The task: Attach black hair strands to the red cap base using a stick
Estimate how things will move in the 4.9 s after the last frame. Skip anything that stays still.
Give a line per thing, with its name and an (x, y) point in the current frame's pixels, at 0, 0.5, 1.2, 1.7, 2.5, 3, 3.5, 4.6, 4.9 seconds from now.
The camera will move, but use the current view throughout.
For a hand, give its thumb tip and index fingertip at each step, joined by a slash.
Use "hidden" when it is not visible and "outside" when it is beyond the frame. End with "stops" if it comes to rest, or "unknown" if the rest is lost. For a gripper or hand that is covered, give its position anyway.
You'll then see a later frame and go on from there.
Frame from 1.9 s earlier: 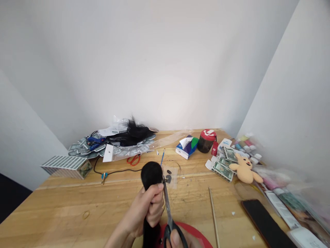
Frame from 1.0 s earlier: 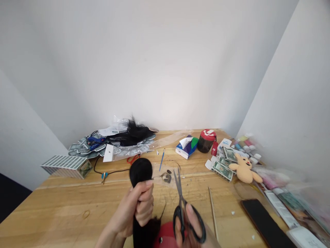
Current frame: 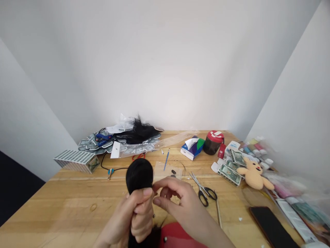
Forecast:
thick folded black hair bundle: (140, 196) (106, 195) (161, 188) (159, 189) (142, 190) (153, 197) (160, 199) (156, 195) (162, 195)
yellow rubber band: hidden (181, 175) (170, 186) (171, 184) (149, 175) (164, 184) (172, 190) (171, 186) (171, 185)
left hand: (149, 190)/(134, 210) (115, 169)/(101, 194) (167, 173)/(161, 191) (169, 178)/(162, 195) (152, 169)/(140, 187) (166, 178)/(154, 197) (176, 187)/(161, 201) (169, 178)/(157, 196) (173, 180)/(164, 195)
right hand: (151, 201)/(148, 192) (181, 170)/(181, 168) (172, 179)/(172, 183) (176, 176)/(175, 182) (225, 164)/(226, 164) (195, 176)/(191, 171) (175, 187)/(174, 192) (194, 170)/(191, 171) (172, 182)/(173, 189)

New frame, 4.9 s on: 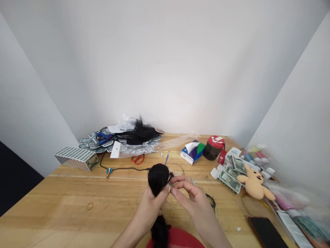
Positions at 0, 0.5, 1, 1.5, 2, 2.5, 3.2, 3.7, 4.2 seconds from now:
thick folded black hair bundle: (159, 198) (147, 196) (134, 189) (136, 196) (148, 192) (150, 191) stops
yellow rubber band: (170, 189) (174, 187) (177, 185) (177, 183) hidden hidden hidden hidden hidden
left hand: (171, 184)/(162, 198) (153, 168)/(153, 182) (143, 166)/(136, 184) (146, 168)/(136, 184) (161, 177)/(150, 195) (166, 177)/(153, 192) (164, 175)/(156, 192) (159, 173)/(153, 189) (146, 167)/(155, 189)
right hand: (171, 186)/(171, 192) (188, 189)/(189, 185) (177, 182)/(178, 177) (176, 174)/(176, 170) (163, 170)/(162, 160) (163, 172)/(155, 162) (163, 166)/(155, 160) (163, 163)/(159, 164) (161, 163)/(158, 162)

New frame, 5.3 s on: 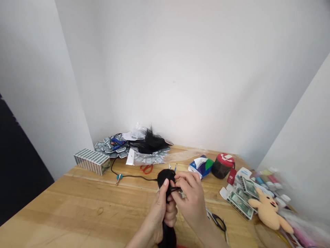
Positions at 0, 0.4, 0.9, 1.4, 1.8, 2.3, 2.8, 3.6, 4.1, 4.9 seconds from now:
thin long lock of black hair: hidden hidden hidden hidden hidden hidden hidden hidden (176, 192) (173, 203)
left hand: (167, 177)/(168, 200) (166, 178)/(168, 199) (175, 187)/(171, 201) (169, 181)/(171, 204) (165, 177)/(170, 203) (169, 182)/(170, 203) (164, 175)/(169, 201) (168, 180)/(169, 202) (162, 174)/(162, 206) (164, 177)/(161, 203)
right hand: (172, 180)/(175, 188) (178, 184)/(176, 188) (185, 181)/(176, 174) (180, 176)/(177, 177) (172, 177)/(174, 177) (181, 178)/(176, 176) (173, 179)/(175, 181) (180, 176)/(177, 177) (179, 186)/(174, 179) (166, 190)/(173, 202)

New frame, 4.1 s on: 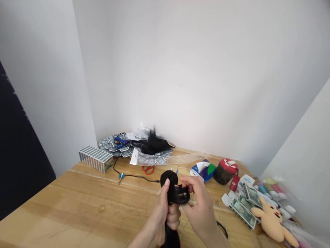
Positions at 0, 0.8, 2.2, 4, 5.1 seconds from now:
thick folded black hair bundle: (171, 205) (170, 208) (165, 210) outside (119, 192)
thin long lock of black hair: (180, 195) (178, 205) (169, 204) (173, 197) hidden
left hand: (166, 176)/(166, 208) (169, 179)/(164, 205) (164, 176)/(168, 176) outside (131, 167)/(125, 187)
right hand: (184, 189)/(179, 182) (172, 192)/(178, 205) (162, 191)/(168, 199) (174, 171)/(183, 185) unknown

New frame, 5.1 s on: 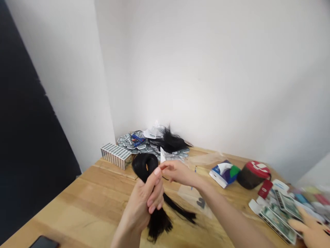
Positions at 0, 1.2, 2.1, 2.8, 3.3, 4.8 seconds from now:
thick folded black hair bundle: (152, 193) (190, 203) (197, 204) (200, 204) (212, 208) (224, 233)
yellow rubber band: hidden (211, 202) (205, 204) (229, 210) hidden (239, 235)
left hand: (163, 167)/(156, 188) (196, 174)/(190, 190) (204, 183)/(196, 202) (204, 181)/(198, 198) (229, 210)/(218, 222) (236, 241)/(232, 234)

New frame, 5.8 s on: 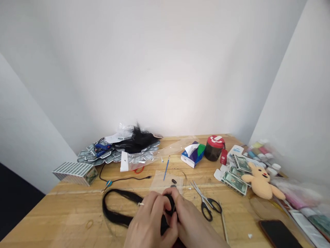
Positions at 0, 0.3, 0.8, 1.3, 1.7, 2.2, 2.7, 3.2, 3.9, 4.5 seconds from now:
thick folded black hair bundle: (168, 213) (171, 218) (180, 219) (189, 210) (188, 210) (180, 220) (183, 242) (176, 211) (180, 193) (222, 188)
yellow rubber band: hidden hidden hidden (179, 194) (176, 204) (173, 209) (179, 206) (186, 203) (207, 177) (221, 160)
left hand: (166, 212)/(173, 214) (153, 203)/(165, 203) (149, 192)/(163, 178) (172, 188)/(180, 166) (201, 241)/(202, 216) (192, 232)/(179, 229) outside/(180, 245) (186, 207)/(179, 214) (186, 178)/(180, 170) (144, 164)/(145, 163)
right hand: (168, 212)/(161, 202) (167, 214)/(158, 204) (173, 213)/(161, 206) (184, 191)/(181, 189) (179, 189)/(179, 189) (202, 206)/(187, 184) (180, 238)/(183, 235) (194, 187)/(199, 211) (167, 195)/(166, 190) (212, 170)/(208, 175)

